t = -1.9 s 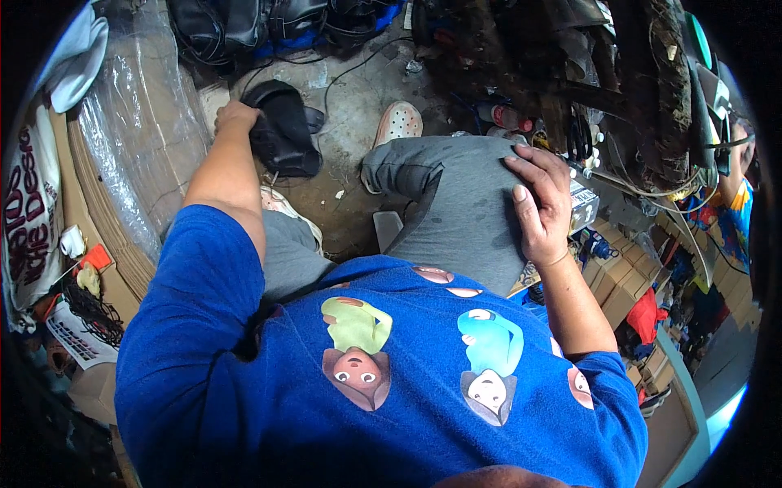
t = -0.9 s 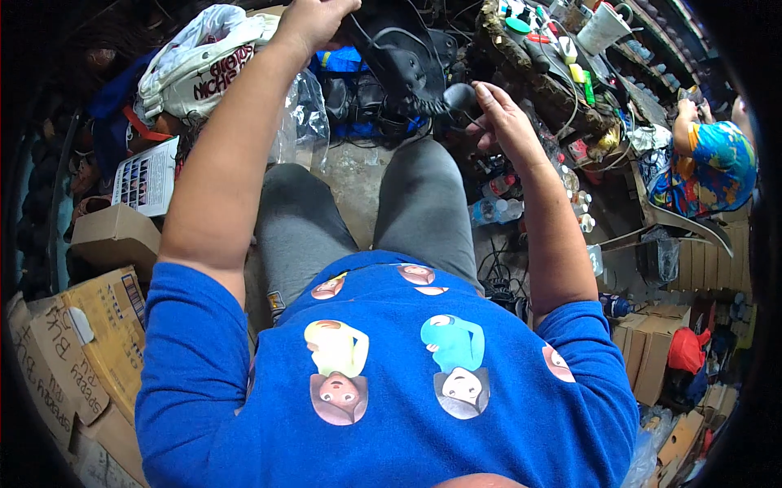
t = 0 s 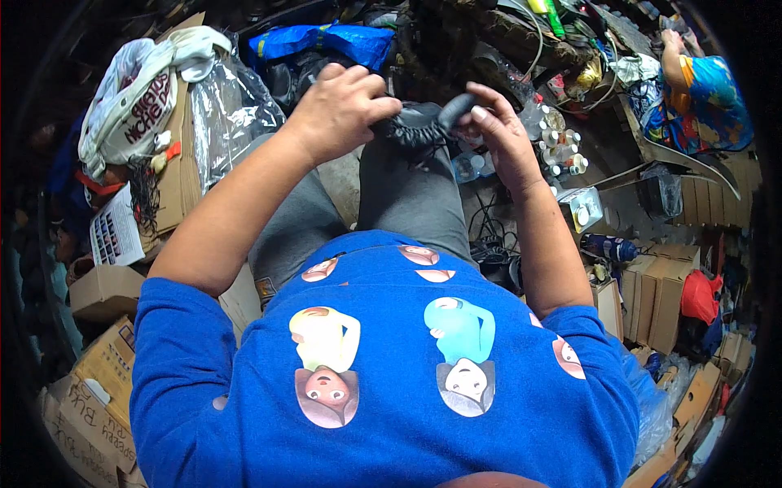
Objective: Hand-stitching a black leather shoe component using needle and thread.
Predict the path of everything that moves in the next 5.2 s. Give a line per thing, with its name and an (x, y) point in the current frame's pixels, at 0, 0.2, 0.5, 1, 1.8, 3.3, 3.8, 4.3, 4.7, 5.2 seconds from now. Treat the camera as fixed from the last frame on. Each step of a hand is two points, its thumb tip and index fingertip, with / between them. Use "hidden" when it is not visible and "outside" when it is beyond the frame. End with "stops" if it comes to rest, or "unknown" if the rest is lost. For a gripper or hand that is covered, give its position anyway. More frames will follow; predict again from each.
black leather shoe upper: (413, 124) (389, 92) (376, 89) (355, 123) (345, 124) (356, 136) (353, 134) (357, 136) (366, 133) (366, 159)
left hand: (367, 127)/(397, 109) (354, 104)/(381, 76) (340, 105)/(365, 75) (369, 156)/(380, 142) (327, 160)/(335, 131) (229, 110)/(246, 95) unknown
right hand: (477, 111)/(469, 92) (446, 127)/(436, 95) (570, 145)/(553, 136) (410, 130)/(447, 107) (383, 120)/(392, 125) (403, 121)/(407, 123) (387, 125)/(397, 128) (369, 129)/(385, 126) (383, 131)/(395, 129) (381, 145)/(394, 147)

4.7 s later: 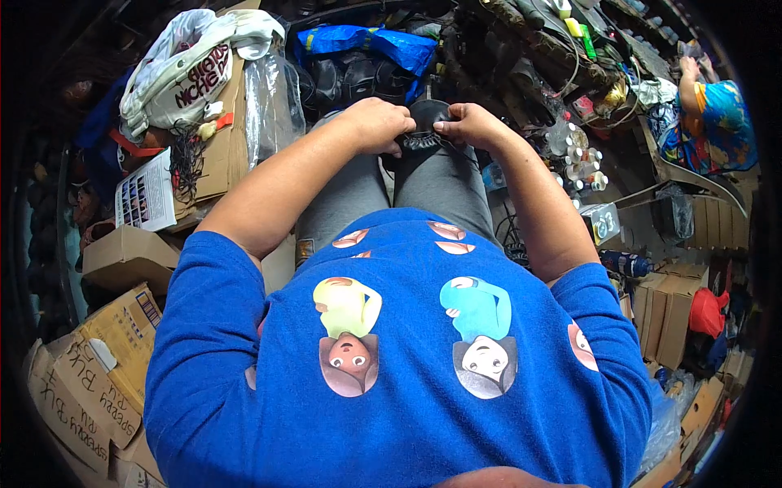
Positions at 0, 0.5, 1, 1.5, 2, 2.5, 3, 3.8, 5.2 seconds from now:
black leather shoe upper: (418, 129) (418, 152) (411, 158) (414, 159) (420, 160) (423, 161) stops
steel needle with black thread: hidden hidden (432, 151) (466, 147) (456, 156) (447, 156) stops
left hand: (399, 153)/(411, 133) (404, 186)/(409, 164) (431, 143)/(432, 125) (435, 146)/(434, 137) (428, 150)/(443, 143) (431, 152)/(446, 144) (434, 152)/(447, 143) (426, 154)/(426, 139) (408, 161)/(419, 153)
right hand: (433, 128)/(442, 129) (431, 141)/(442, 144) (437, 158)/(451, 158) (481, 152)/(482, 155) (463, 160)/(457, 154) (459, 161)/(451, 156) (460, 160)/(451, 156) (453, 161)/(451, 153) (462, 161)/(449, 156)

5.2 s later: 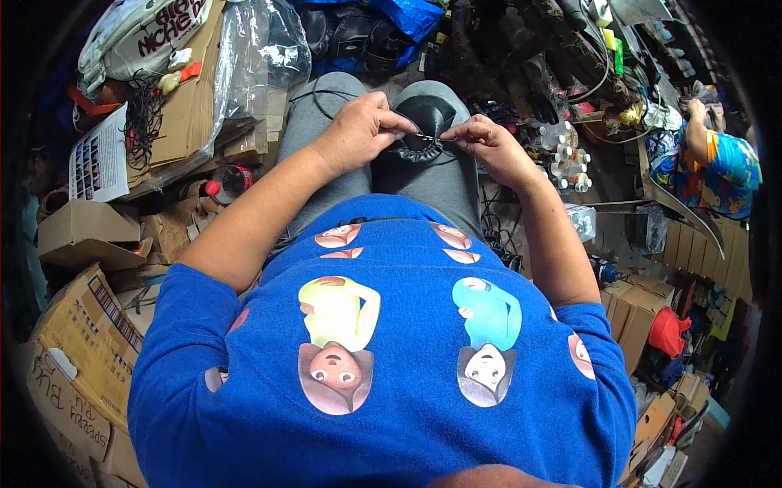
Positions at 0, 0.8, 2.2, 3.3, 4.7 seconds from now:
steel needle with black thread: (440, 139) (442, 140) hidden (343, 129) hidden
steel needle with black thread: (422, 135) (414, 134) (473, 111) (456, 138) (469, 130)
left hand: (398, 138)/(412, 130) (406, 140)/(419, 130) (414, 134)/(415, 129) (314, 130)/(327, 125) (408, 125)/(428, 94)
right hand: (458, 145)/(444, 138) (450, 152)/(440, 138) (481, 115)/(484, 112) (482, 142)/(481, 140) (474, 139)/(468, 127)

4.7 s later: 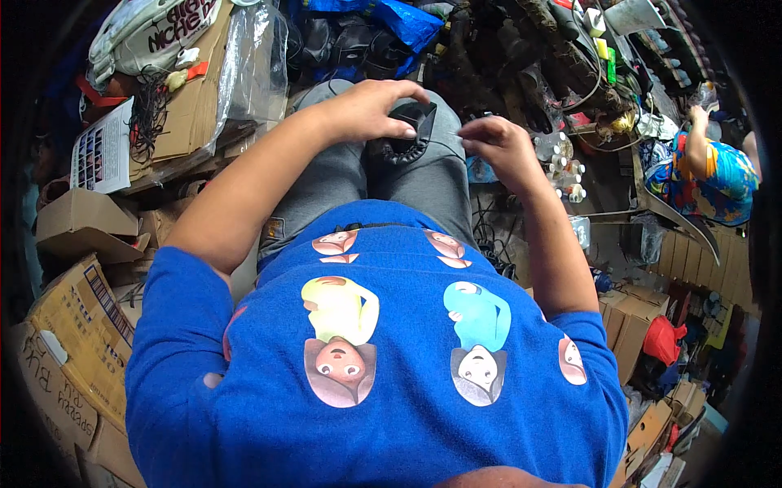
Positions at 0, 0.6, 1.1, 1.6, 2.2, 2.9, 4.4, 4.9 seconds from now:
steel needle with black thread: (464, 138) (434, 144) (434, 145) (430, 146) hidden hidden (437, 143) (439, 142)
left hand: (405, 130)/(425, 101) (418, 141)/(429, 135) (412, 145)/(432, 141) (414, 126)/(421, 101) (368, 58)/(379, 86) (277, 93)/(285, 73) (422, 137)/(434, 133) (426, 136)/(435, 133)
right hand: (469, 146)/(463, 134) (443, 156)/(440, 145) (448, 156)/(442, 153) (440, 147)/(435, 146) (502, 112)/(494, 137) (515, 170)/(513, 158) (454, 152)/(445, 141) (452, 153)/(442, 142)

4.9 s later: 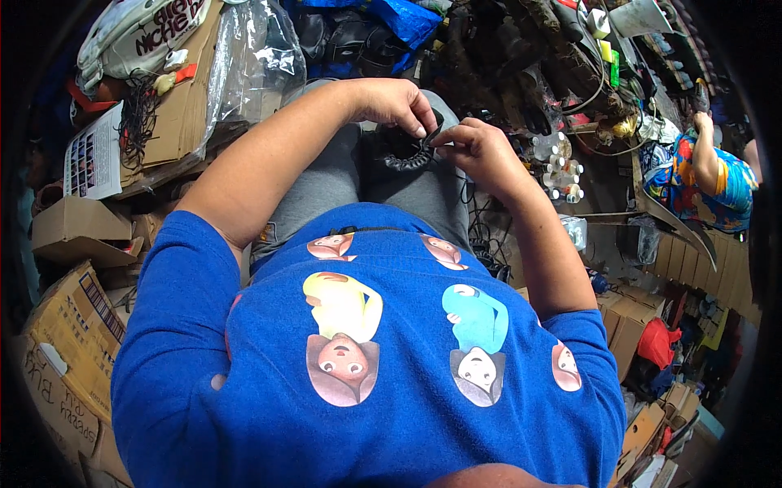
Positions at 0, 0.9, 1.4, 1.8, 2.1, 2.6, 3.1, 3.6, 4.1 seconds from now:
steel needle with black thread: hidden hidden (399, 146) (414, 146) (414, 147) (408, 148) (426, 151) (447, 146) hidden
steel needle with black thread: (434, 145) (429, 147) (425, 150) (432, 152) (433, 150) (436, 150) (422, 148) (408, 146) hidden
left hand: (421, 140)/(431, 136) (419, 142)/(435, 133) (377, 145)/(387, 140) (390, 147)/(402, 140) (390, 148)/(404, 143) (399, 151)/(414, 142) (412, 151)/(412, 145) (402, 145)/(402, 140) (405, 147)/(407, 143)
right hand: (447, 157)/(438, 146) (439, 155)/(434, 147) (442, 173)/(433, 157) (453, 162)/(435, 152) (455, 159)/(435, 149) (446, 163)/(433, 148) (433, 154)/(433, 150) (463, 168)/(463, 164) (472, 157)/(474, 157)

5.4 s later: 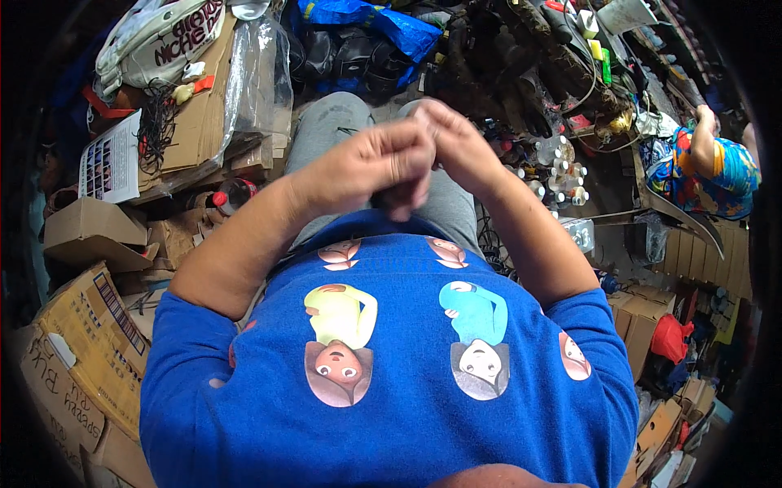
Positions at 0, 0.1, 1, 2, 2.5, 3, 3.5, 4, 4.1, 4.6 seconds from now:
black leather shoe upper: (396, 195) (396, 195) (410, 149) (416, 154) (408, 147) (408, 147) (408, 147) (419, 159) (418, 155) (408, 164)
steel needle with black thread: hidden (431, 158) (441, 142) (435, 159) hidden hidden hidden hidden hidden hidden
left hand: (408, 163)/(407, 170) (351, 174)/(350, 171) (426, 145)/(428, 126) (420, 156)/(438, 153) (367, 154)/(367, 137) (344, 71)/(342, 103) (348, 133)/(350, 108) (402, 194)/(407, 179) (400, 185)/(404, 169) (428, 166)/(427, 148)
right hand: (425, 124)/(417, 132) (436, 165)/(438, 158) (458, 146)/(451, 137) (459, 164)/(446, 161) (449, 158)/(451, 155) (517, 124)/(510, 158) (469, 133)/(465, 98) (435, 155)/(453, 156) (432, 153)/(450, 150) (441, 184)/(451, 193)

